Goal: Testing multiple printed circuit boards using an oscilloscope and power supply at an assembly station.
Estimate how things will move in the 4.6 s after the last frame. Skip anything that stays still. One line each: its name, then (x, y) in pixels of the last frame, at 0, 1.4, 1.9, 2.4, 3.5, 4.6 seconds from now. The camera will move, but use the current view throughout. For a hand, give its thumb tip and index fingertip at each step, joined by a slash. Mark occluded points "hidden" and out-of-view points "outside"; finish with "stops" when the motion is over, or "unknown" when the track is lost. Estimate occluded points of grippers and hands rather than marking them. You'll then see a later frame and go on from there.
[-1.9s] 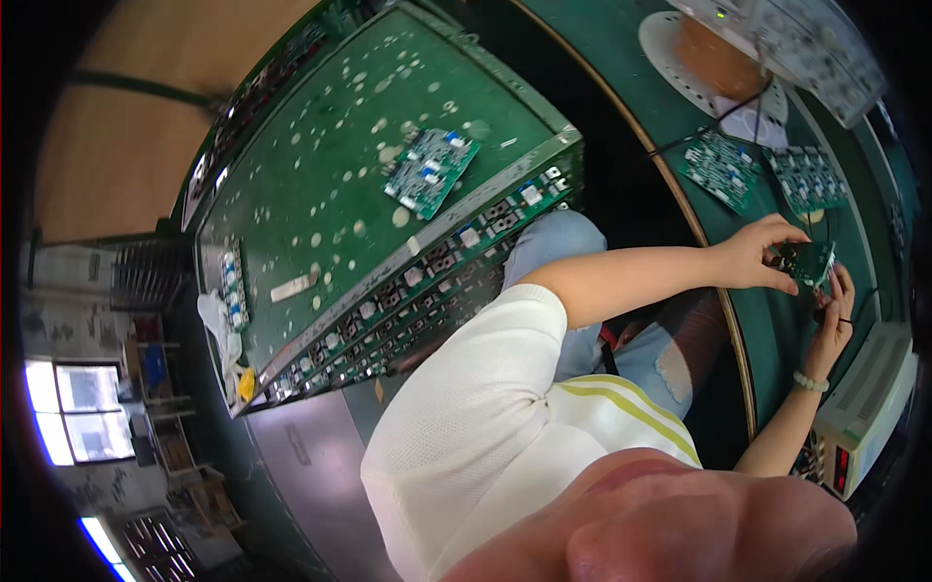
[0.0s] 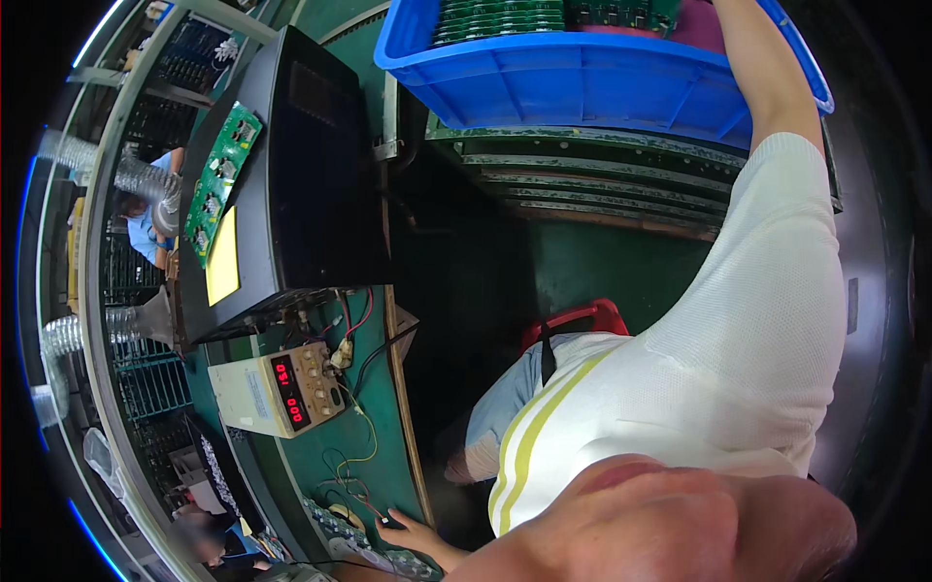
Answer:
green circuit board panel with four displays: (338, 528) (338, 528) (338, 528) (338, 528) (382, 516) (408, 498)
small black screwdriver: (390, 522) hidden hidden (358, 486) (370, 500) (333, 486)
colored power wires with white connector: (349, 473) (349, 473) (349, 473) (368, 465) hidden (342, 492)
left hand: (392, 512)/(377, 520) outside unknown

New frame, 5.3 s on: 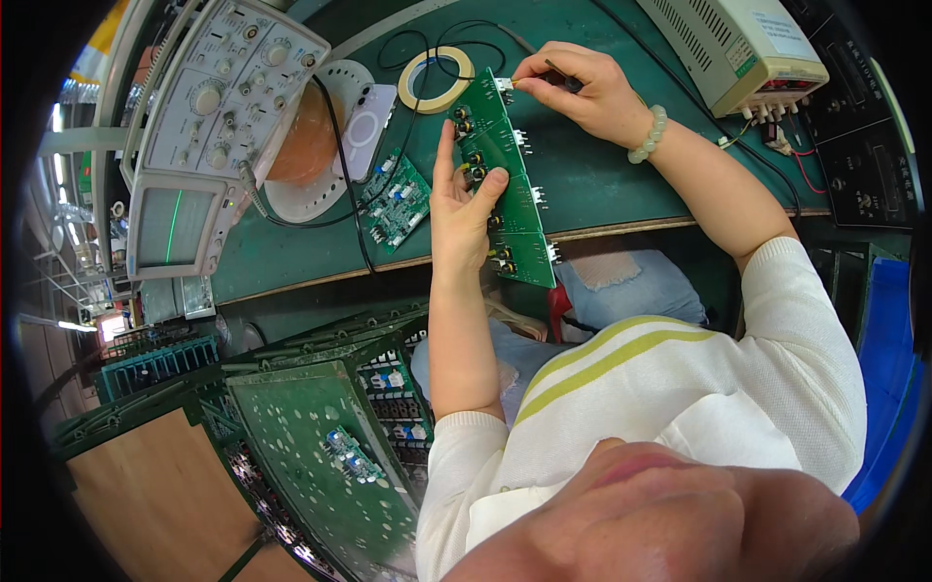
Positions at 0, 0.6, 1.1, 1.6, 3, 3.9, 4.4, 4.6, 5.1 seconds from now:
green circuit board panel with four displays: (505, 178) (505, 171) (521, 187) (527, 193) stops
small black screwdriver: (564, 79) (560, 85) (556, 95) (540, 119) (539, 113) hidden hidden hidden hidden
colored power wires with white connector: (536, 80) (534, 81) (572, 65) (557, 92) stops
left hand: (509, 173)/(453, 129) (526, 171)/(445, 129) (488, 156)/(456, 158) (487, 149)/(477, 145) (489, 149)/(481, 145) (522, 162)/(469, 151) (512, 159)/(464, 156) stops
right hand: (531, 88)/(525, 78) (530, 85)/(522, 74) (533, 99)/(526, 89) (512, 130)/(493, 105) (516, 111)/(491, 94) (479, 136)/(490, 102) (477, 139)/(489, 107) (478, 142)/(489, 110) (481, 133)/(487, 108)

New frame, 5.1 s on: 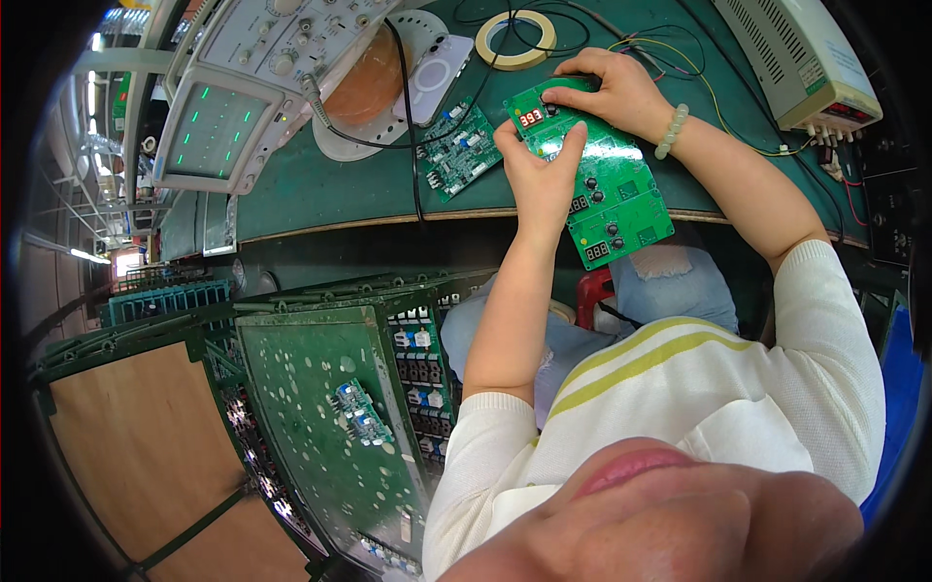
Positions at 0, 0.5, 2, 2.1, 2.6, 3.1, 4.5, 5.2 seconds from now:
green circuit board panel with four displays: (593, 170) (591, 172) (588, 163) (580, 164) (582, 163) (582, 165) (581, 160) (575, 149)
small black screwdriver: hidden hidden (575, 96) (564, 97) (566, 103) (566, 106) (589, 66) (613, 53)
colored power wires with white connector: (666, 47) (666, 47) (666, 47) (666, 47) (666, 47) (666, 47) (666, 47) (610, 50)
right hand: (556, 98)/(563, 77) (558, 108)/(562, 77) (564, 91)/(578, 73) (569, 103)/(579, 79) (568, 100)/(583, 85) (569, 101)/(584, 86) (579, 83)/(571, 50) (571, 61)/(557, 47)

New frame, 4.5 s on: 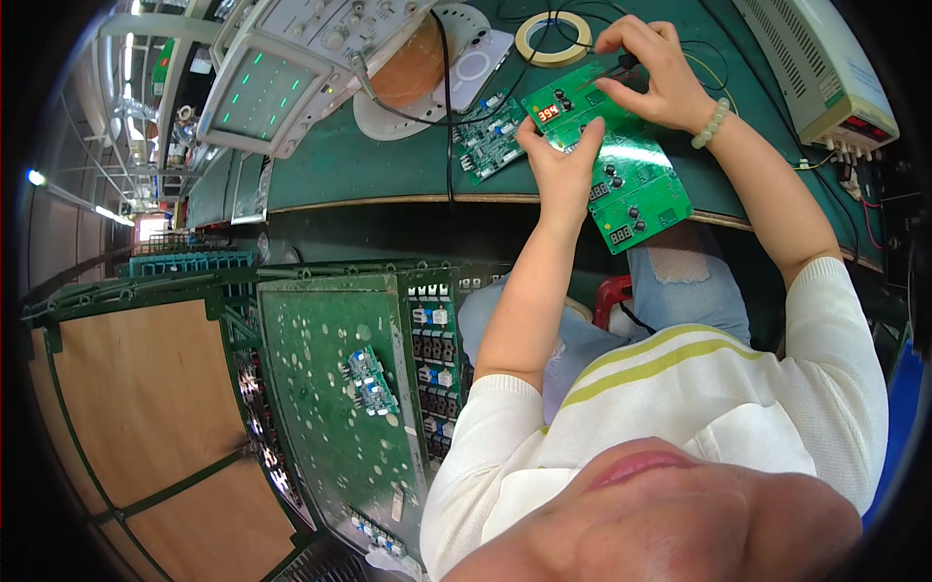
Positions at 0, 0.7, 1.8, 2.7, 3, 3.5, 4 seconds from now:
green circuit board panel with four displays: (607, 157) (602, 146) (565, 121) (563, 122) (570, 121) (585, 128) (584, 134)
small black screwdriver: (619, 67) (642, 57) (635, 60) (636, 82) (639, 78) (643, 87) (640, 96)
colored power wires with white connector: (702, 65) (629, 52) (612, 57) (617, 75) (626, 73) (698, 61) (693, 65)
left hand: (599, 124)/(549, 111) (592, 122)/(552, 104) (551, 108)/(556, 107) (591, 127)/(517, 100) (601, 132)/(517, 102) (583, 120)/(538, 103) (582, 120)/(541, 107)
right hand: (608, 82)/(603, 51) (602, 62)/(590, 48) (600, 65)/(583, 52) (599, 82)/(598, 73) (610, 87)/(608, 76) (625, 87)/(620, 79) (625, 81)/(618, 77)

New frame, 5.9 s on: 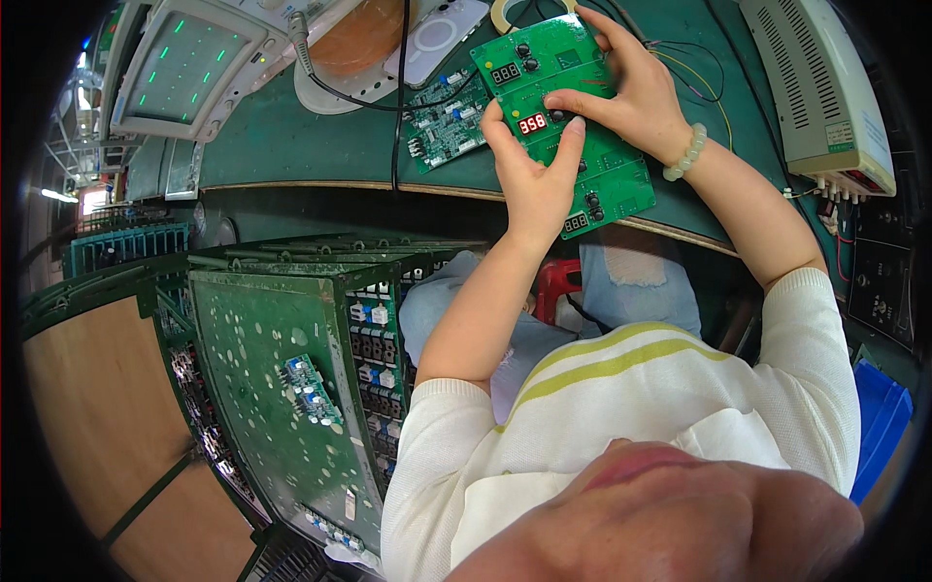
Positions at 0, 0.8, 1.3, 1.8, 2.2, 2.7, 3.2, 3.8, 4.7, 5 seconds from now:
left hand: (581, 125)/(516, 93) (580, 125)/(517, 94) (577, 123)/(522, 96) (573, 121)/(522, 96) (571, 121)/(523, 97) (568, 117)/(515, 95) (537, 110)/(515, 92) (487, 118)/(521, 87) stops
right hand: (559, 104)/(591, 10) (560, 102)/(578, 10) (562, 103)/(578, 11) (561, 104)/(578, 13) (561, 104)/(578, 13) (568, 74)/(580, 19) (627, 37)/(618, 24) (619, 118)/(630, 108) stops

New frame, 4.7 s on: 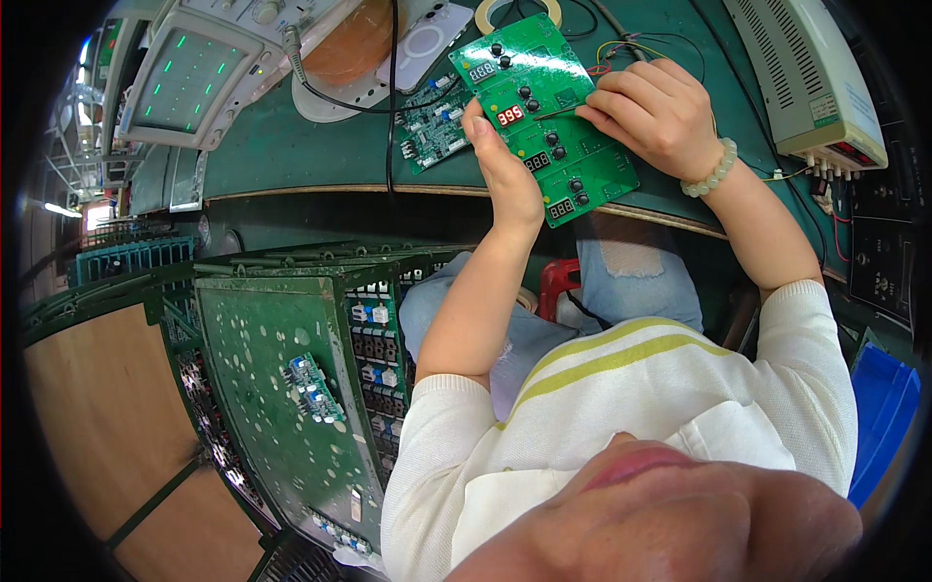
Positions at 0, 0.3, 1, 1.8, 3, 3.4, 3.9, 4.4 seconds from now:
green circuit board panel with four displays: (548, 121) (547, 116) (545, 114) (545, 117) (566, 108) (576, 90) (572, 81) (575, 81)
small black screwdriver: (577, 111) (576, 106) (574, 103) (573, 106) (653, 61) (683, 58) (681, 51) (692, 49)
colored power wires with white connector: (626, 47) (626, 47) (626, 47) (626, 47) (623, 62) (642, 58) (642, 51) (650, 50)
left hand: (473, 118)/(497, 86) (470, 112)/(506, 82) (473, 113)/(496, 81) (474, 111)/(496, 80) (558, 111)/(545, 81) (575, 112)/(570, 95) (560, 94)/(571, 78) (562, 96)/(595, 82)
right hand: (596, 109)/(608, 97) (597, 105)/(607, 95) (596, 105)/(609, 97) (597, 106)/(614, 97) (601, 72)/(589, 45) (617, 63)/(605, 35) (619, 48)/(608, 22) (625, 55)/(610, 26)

